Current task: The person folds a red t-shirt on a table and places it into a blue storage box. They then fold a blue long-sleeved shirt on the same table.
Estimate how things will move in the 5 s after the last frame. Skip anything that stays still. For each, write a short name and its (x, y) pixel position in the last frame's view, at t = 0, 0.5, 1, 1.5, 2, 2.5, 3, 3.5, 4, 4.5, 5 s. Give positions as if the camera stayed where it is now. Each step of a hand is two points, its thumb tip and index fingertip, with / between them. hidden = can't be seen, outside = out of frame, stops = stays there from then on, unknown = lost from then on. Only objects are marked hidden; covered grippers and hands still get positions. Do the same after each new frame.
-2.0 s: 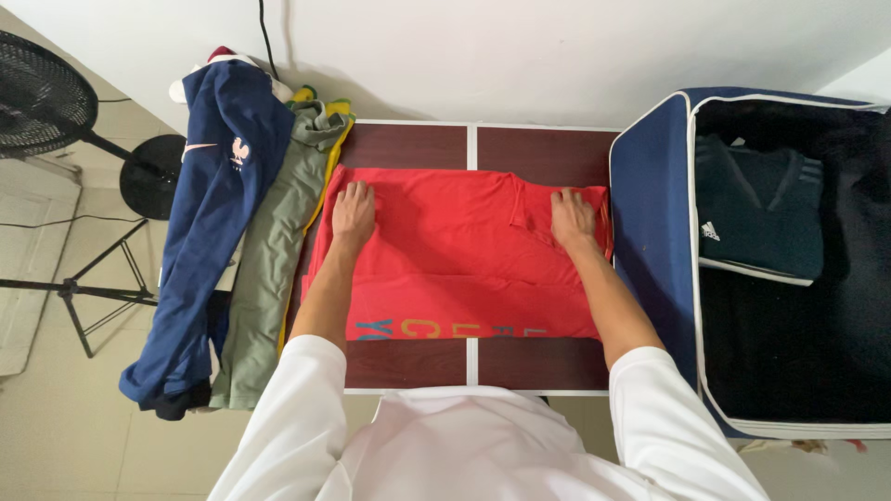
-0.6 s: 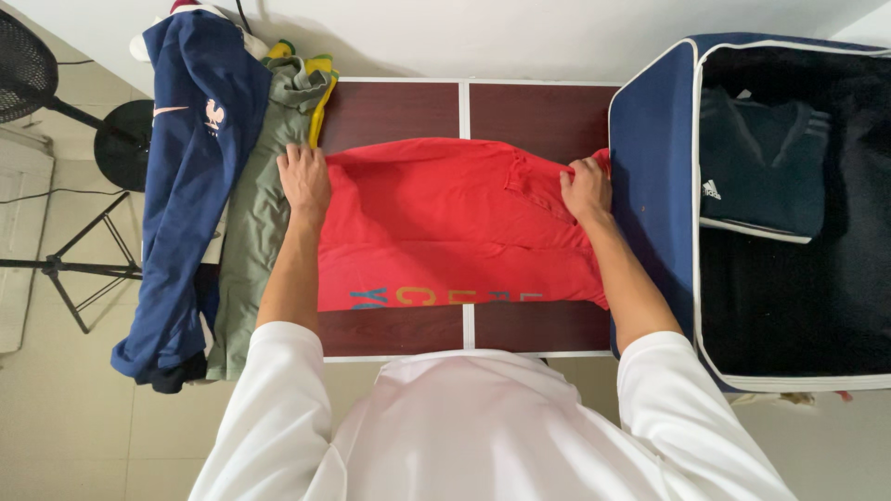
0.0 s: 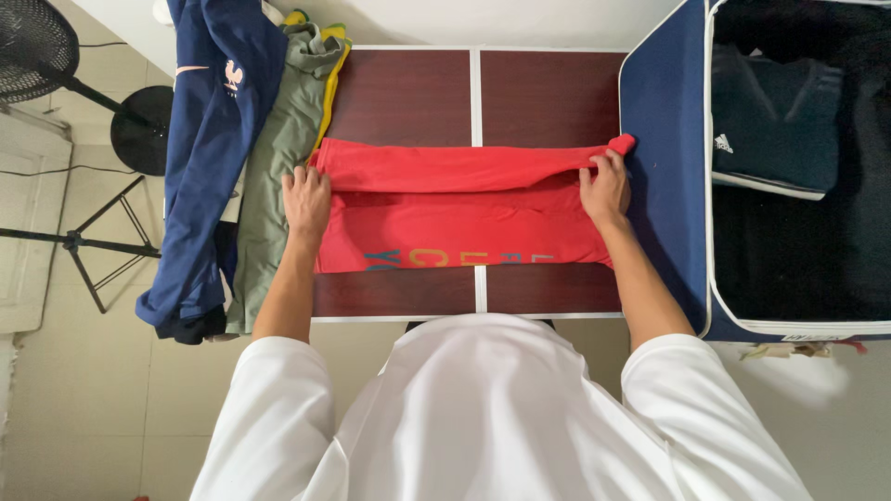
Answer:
left hand: (324, 186)/(322, 185) (329, 215)/(324, 195) (391, 205)/(375, 173) (396, 194)/(377, 161) (395, 191)/(377, 158) (396, 190)/(377, 158) (399, 195)/(381, 162) (468, 193)/(456, 155) (478, 192)/(470, 152) (374, 176)/(345, 144) (458, 221)/(450, 183)
right hand: (582, 168)/(593, 159) (580, 200)/(593, 186) (530, 211)/(548, 182) (519, 202)/(537, 171) (460, 185)/(470, 149) (495, 189)/(511, 151) (545, 194)/(575, 164) (546, 200)/(576, 169) (551, 199)/(577, 167) (554, 199)/(578, 167) (473, 215)/(483, 181)

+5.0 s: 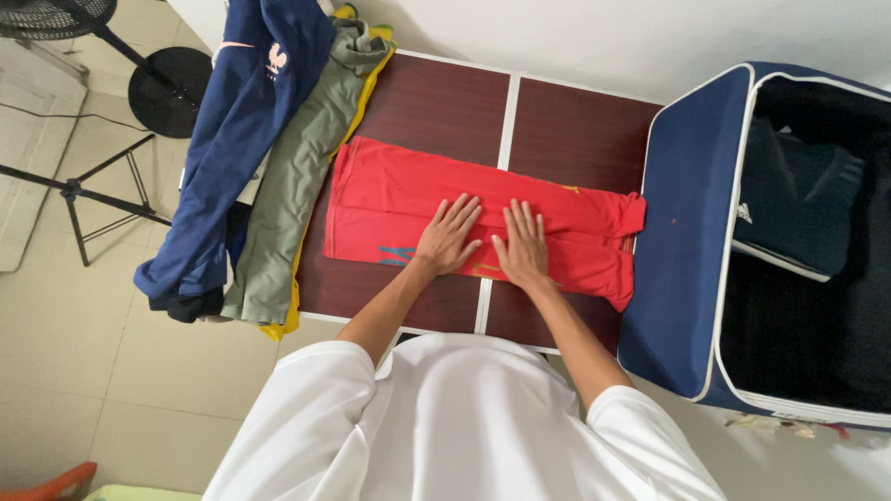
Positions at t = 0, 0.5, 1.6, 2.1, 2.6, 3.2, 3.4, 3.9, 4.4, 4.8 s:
left hand: (479, 242)/(476, 204) (446, 241)/(439, 202) (477, 256)/(477, 217) (399, 249)/(389, 213) (368, 279)/(355, 246) (377, 269)/(360, 241) (378, 262)/(359, 243) (374, 250)/(356, 237) (366, 224)/(339, 207) (361, 210)/(331, 196)
right hand: (494, 238)/(509, 208) (508, 251)/(524, 218) (488, 255)/(502, 221) (542, 264)/(563, 234) (548, 288)/(559, 275) (546, 287)/(556, 274) (544, 284)/(555, 267) (542, 280)/(554, 251) (529, 247)/(533, 227) (512, 249)/(511, 219)

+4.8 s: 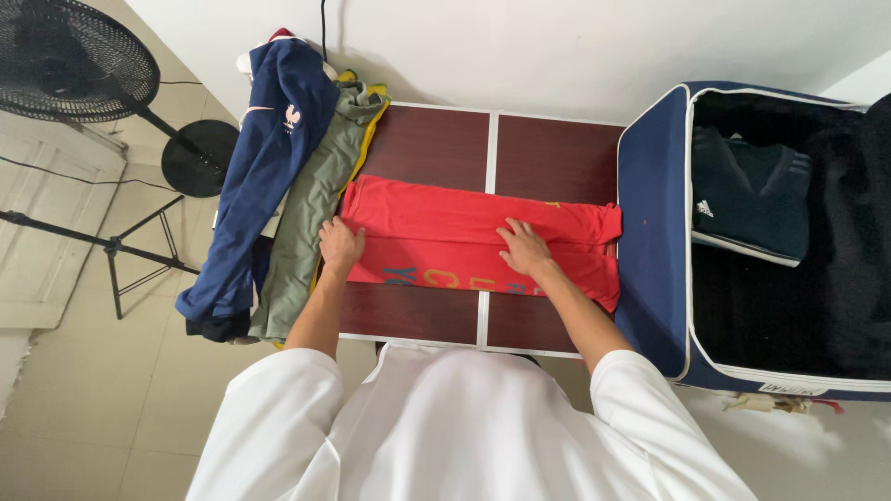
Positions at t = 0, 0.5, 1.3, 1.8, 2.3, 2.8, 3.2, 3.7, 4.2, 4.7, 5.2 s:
red t-shirt: (479, 239) (479, 243) (478, 244) (481, 243) (482, 240) (500, 235) (510, 234) (523, 242) (521, 239) (521, 242) (528, 238)
left hand: (364, 230)/(337, 220) (364, 227)/(342, 223) (356, 222)/(342, 211) (361, 223)/(345, 216) (385, 219)/(379, 204) (432, 226)/(428, 213) (466, 232)/(463, 222) (509, 241)/(505, 229) (445, 243)/(444, 237) (424, 274)/(426, 265) (442, 268)/(435, 256)
right hand: (502, 256)/(499, 229) (502, 258)/(499, 231) (501, 259)/(499, 232) (503, 255)/(500, 229) (462, 235)/(468, 217) (439, 218)/(436, 194) (472, 225)/(465, 199) (515, 230)/(513, 205) (514, 238)/(512, 223) (504, 261)/(498, 248) (532, 253)/(526, 248)

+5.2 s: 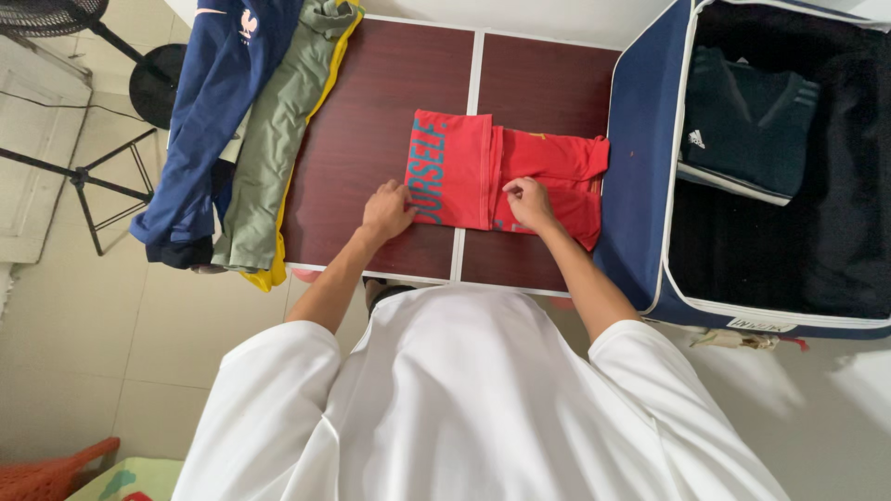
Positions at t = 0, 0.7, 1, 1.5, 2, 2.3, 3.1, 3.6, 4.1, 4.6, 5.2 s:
red t-shirt: (505, 178) (506, 180) (507, 181) (509, 181) (502, 179) (479, 173) (450, 168) stops
left hand: (414, 211)/(408, 199) (489, 213)/(481, 208) (500, 214)/(488, 212) (445, 200)/(445, 180) (424, 209)/(422, 176) (400, 202)/(399, 168) (371, 200)/(365, 164) (369, 200)/(363, 162) (372, 148)/(363, 112) (377, 148)/(365, 112) (380, 150)/(368, 114)
right hand: (511, 195)/(504, 190) (483, 167)/(484, 148) (492, 169)/(495, 147) (499, 189)/(512, 162) (482, 202)/(499, 173) (460, 197)/(478, 167) (384, 211)/(392, 170) (419, 210)/(429, 178) (400, 164)/(405, 136) (383, 145)/(393, 110) (388, 172)/(399, 135)

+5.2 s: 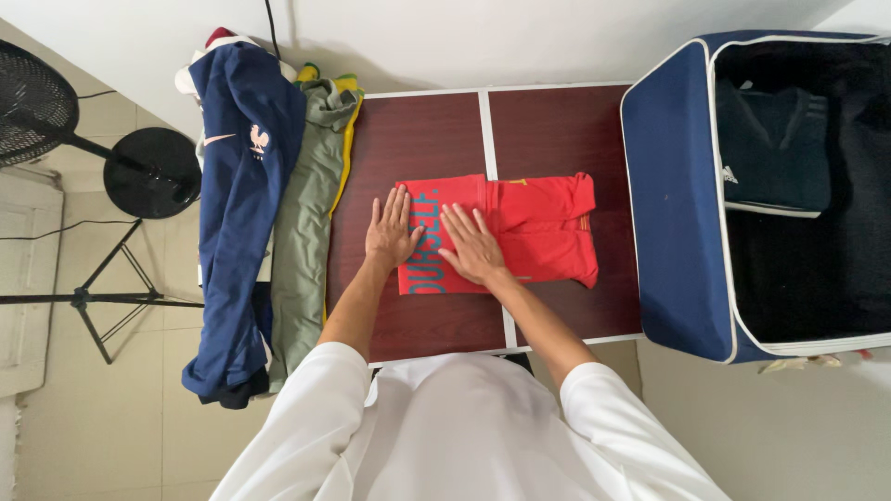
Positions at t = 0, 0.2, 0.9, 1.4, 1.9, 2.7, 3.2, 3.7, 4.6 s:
left hand: (424, 227)/(406, 192) (424, 227)/(407, 193) (432, 240)/(416, 208) (453, 263)/(442, 232) (451, 263)/(439, 231) (443, 259)/(431, 227) (443, 258)/(430, 227) (452, 262)/(442, 230) (469, 277)/(458, 246)
right hand: (439, 251)/(445, 213) (443, 270)/(448, 230) (540, 258)/(540, 247) (578, 241)/(580, 220) (584, 240)/(590, 222) (589, 182)/(590, 171) (594, 179)/(596, 175) (590, 226)/(591, 227) (599, 257)/(602, 254)

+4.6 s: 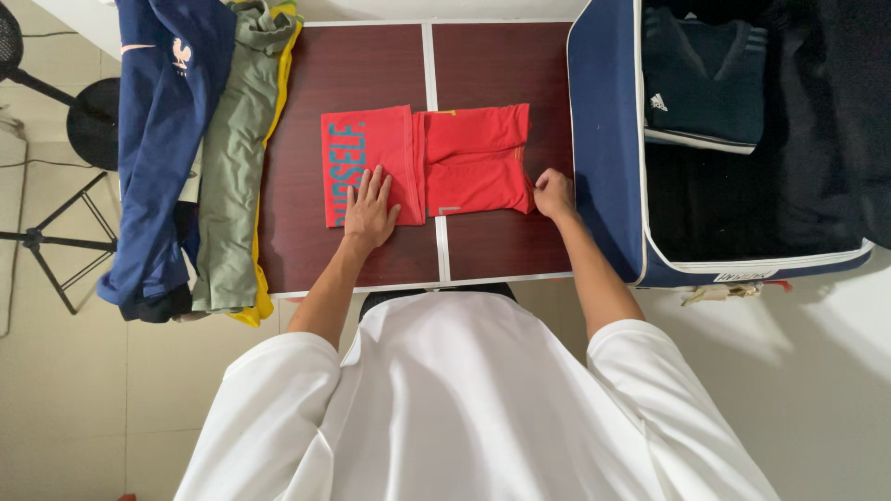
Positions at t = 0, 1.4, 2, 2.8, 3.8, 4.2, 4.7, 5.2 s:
left hand: (398, 206)/(386, 175) (398, 209)/(381, 175) (400, 207)/(383, 174) (415, 172)/(394, 137) (417, 161)/(400, 130) (415, 159)/(397, 128) (351, 181)/(330, 156) (331, 189)/(312, 176)
right hand: (537, 190)/(540, 187) (404, 217)/(409, 177) (467, 209)/(476, 170) (449, 167)/(462, 129) (477, 136)/(491, 101) (475, 132)/(496, 101) (400, 192)/(405, 166) (394, 207)/(400, 176)

